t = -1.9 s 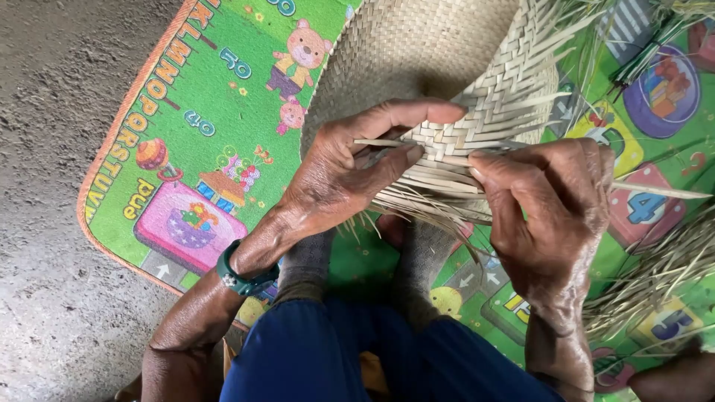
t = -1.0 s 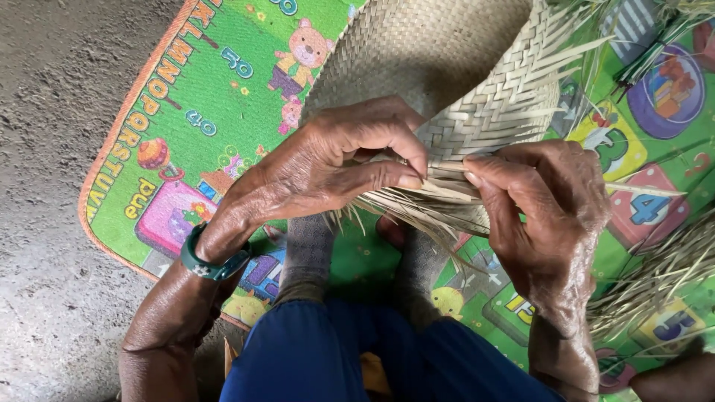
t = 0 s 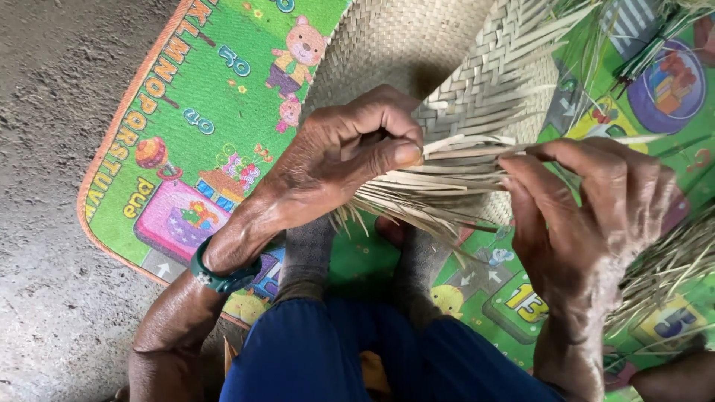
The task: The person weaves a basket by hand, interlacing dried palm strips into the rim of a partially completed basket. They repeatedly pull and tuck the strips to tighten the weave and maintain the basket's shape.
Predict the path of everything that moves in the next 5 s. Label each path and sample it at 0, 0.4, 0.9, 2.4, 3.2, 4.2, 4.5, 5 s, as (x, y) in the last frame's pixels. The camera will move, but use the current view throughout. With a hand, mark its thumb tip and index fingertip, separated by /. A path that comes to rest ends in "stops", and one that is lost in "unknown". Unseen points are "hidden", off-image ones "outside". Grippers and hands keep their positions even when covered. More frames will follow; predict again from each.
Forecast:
thin pointed weaving stick: (547, 147) (533, 158) (545, 178) (562, 214) (548, 187) (532, 180) (529, 184) (530, 187)
left hand: (419, 149)/(415, 159) (425, 153)/(424, 155) (397, 175)/(394, 178) (414, 171)/(405, 175) (428, 172)/(424, 171) (401, 178)/(389, 182) (376, 171)/(363, 170) (377, 169)/(359, 171)
right hand: (500, 154)/(508, 152) (517, 142)/(490, 154) (487, 162)/(486, 166) (504, 194)/(506, 192) (482, 180)/(494, 180) (469, 169)/(472, 169) (454, 165)/(459, 171) (439, 169)/(470, 177)

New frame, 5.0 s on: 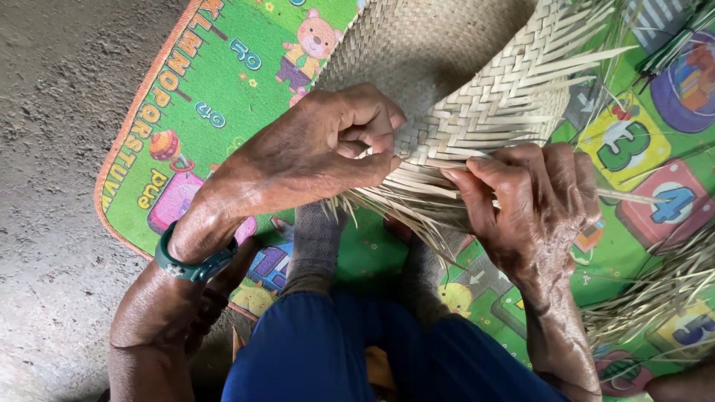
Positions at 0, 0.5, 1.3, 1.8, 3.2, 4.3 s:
woven palm basket: (445, 95) (446, 94) (446, 94) (453, 93) (458, 98) (487, 107)
thin pointed weaving stick: (542, 182) (542, 178) (552, 178) (547, 172) (522, 226) (578, 204)
left hand: (384, 162)/(365, 163) (386, 155)/(361, 156) (405, 151)/(373, 152) (406, 147)/(397, 155) (490, 154)/(478, 157) (491, 147)/(488, 170)
right hand: (447, 163)/(480, 172) (437, 162)/(487, 169) (430, 156)/(497, 168) (445, 148)/(513, 163) (502, 178)/(504, 169) (564, 179)/(566, 184)

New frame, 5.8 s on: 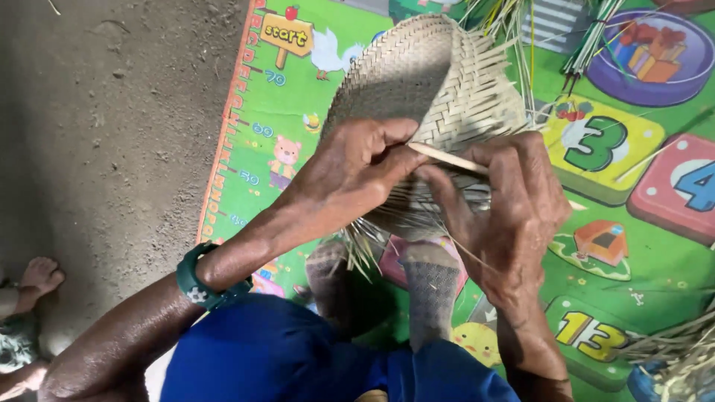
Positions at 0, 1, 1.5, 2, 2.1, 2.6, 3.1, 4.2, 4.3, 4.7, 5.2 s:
woven palm basket: (422, 112) (408, 138) (274, 111) (305, 115) (309, 115) (300, 107) (293, 110) (306, 133) (305, 135) (314, 139) (306, 140)
thin pointed weaving stick: (492, 173) (508, 200) (389, 171) (404, 165) (406, 160) (408, 175) (372, 156) (429, 195) (430, 198) (423, 218) (413, 208)
left hand: (425, 147)/(395, 175) (393, 172)/(374, 198) (304, 174)/(319, 143) (329, 185)/(345, 154) (334, 185)/(350, 152) (323, 175)/(336, 132) (332, 166)/(323, 161) (294, 167)/(272, 194) (293, 169)/(268, 194) (298, 193)/(307, 183) (294, 185)/(290, 202)
right hand: (421, 163)/(476, 160) (471, 187)/(467, 162) (357, 181)/(374, 155) (372, 179)/(372, 175) (378, 175)/(383, 177) (365, 160)/(365, 160) (334, 161)/(337, 163) (388, 184)/(367, 173) (387, 188)/(364, 178) (396, 212)/(380, 200) (380, 204)/(368, 196)

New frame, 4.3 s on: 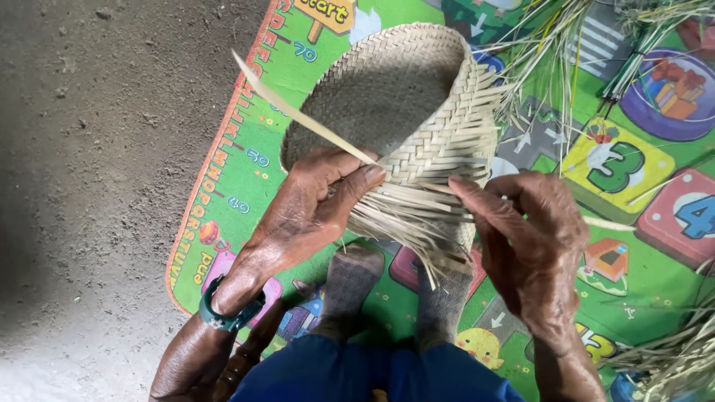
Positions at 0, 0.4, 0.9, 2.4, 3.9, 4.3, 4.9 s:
woven palm basket: (393, 132) (392, 136) (392, 138) (399, 130) (388, 128) (386, 164) (369, 160)
thin pointed weaving stick: (536, 208) (518, 228) (518, 218) (505, 192) (471, 183) hidden hidden
left hand: (380, 170)/(348, 197) (369, 196)/(376, 185) (377, 188)/(366, 206) (372, 174)/(404, 133) (344, 172)/(331, 179) (374, 176)/(376, 185) (391, 185)/(385, 204)
right hand: (473, 194)/(459, 183) (479, 220)/(470, 207) (472, 212)/(462, 203) (466, 185)/(460, 179) (407, 176)/(419, 175) (408, 186)/(431, 172) (516, 134)/(535, 139)

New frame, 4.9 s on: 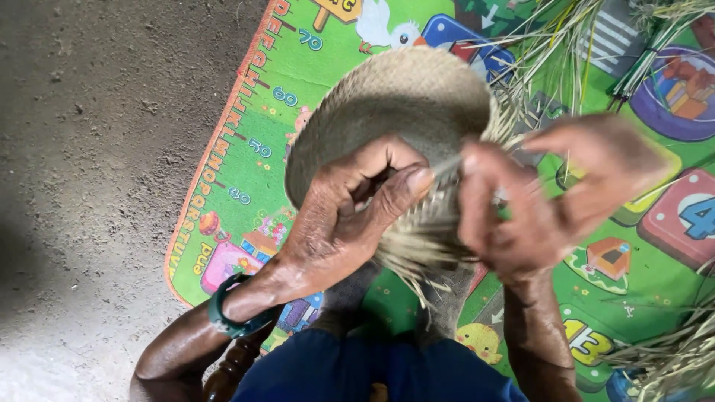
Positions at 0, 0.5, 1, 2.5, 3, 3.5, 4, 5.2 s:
woven palm basket: (393, 151) (428, 127) (438, 114) (413, 124) stops
left hand: (416, 177)/(408, 197) (318, 64)/(329, 79) (406, 89)/(402, 101) (376, 140)/(352, 158) (355, 140)/(350, 148) (358, 133)/(355, 151) (360, 136)/(356, 153) (361, 137)/(349, 150)
right hand: (538, 127)/(558, 133) (401, 230)/(425, 208) (481, 166)/(481, 161) (448, 154)/(460, 151) (443, 149)/(458, 148) (442, 148)/(464, 147) (434, 145)/(472, 154) (423, 146)/(469, 158)

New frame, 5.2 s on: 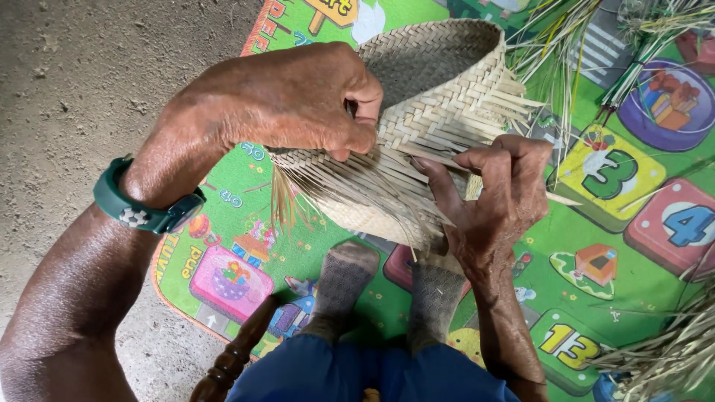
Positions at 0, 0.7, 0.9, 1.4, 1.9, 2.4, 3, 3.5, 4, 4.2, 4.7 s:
left hand: (357, 142)/(345, 155) (350, 156)/(339, 158) (350, 155)/(339, 161) (357, 145)/(346, 161) (380, 137)/(360, 149) (390, 144)/(367, 156) (356, 152)/(354, 151) (362, 146)/(353, 144) (360, 147)/(350, 143) (362, 144)/(353, 142) (372, 146)/(358, 150)
right hand: (418, 152)/(464, 164) (415, 156)/(459, 165) (412, 157)/(455, 167) (411, 155)/(454, 164) (428, 158)/(452, 158) (427, 154)/(446, 162) (403, 157)/(447, 170) (402, 157)/(447, 169) (399, 158)/(447, 171) (399, 158)/(448, 169) (404, 158)/(453, 170)

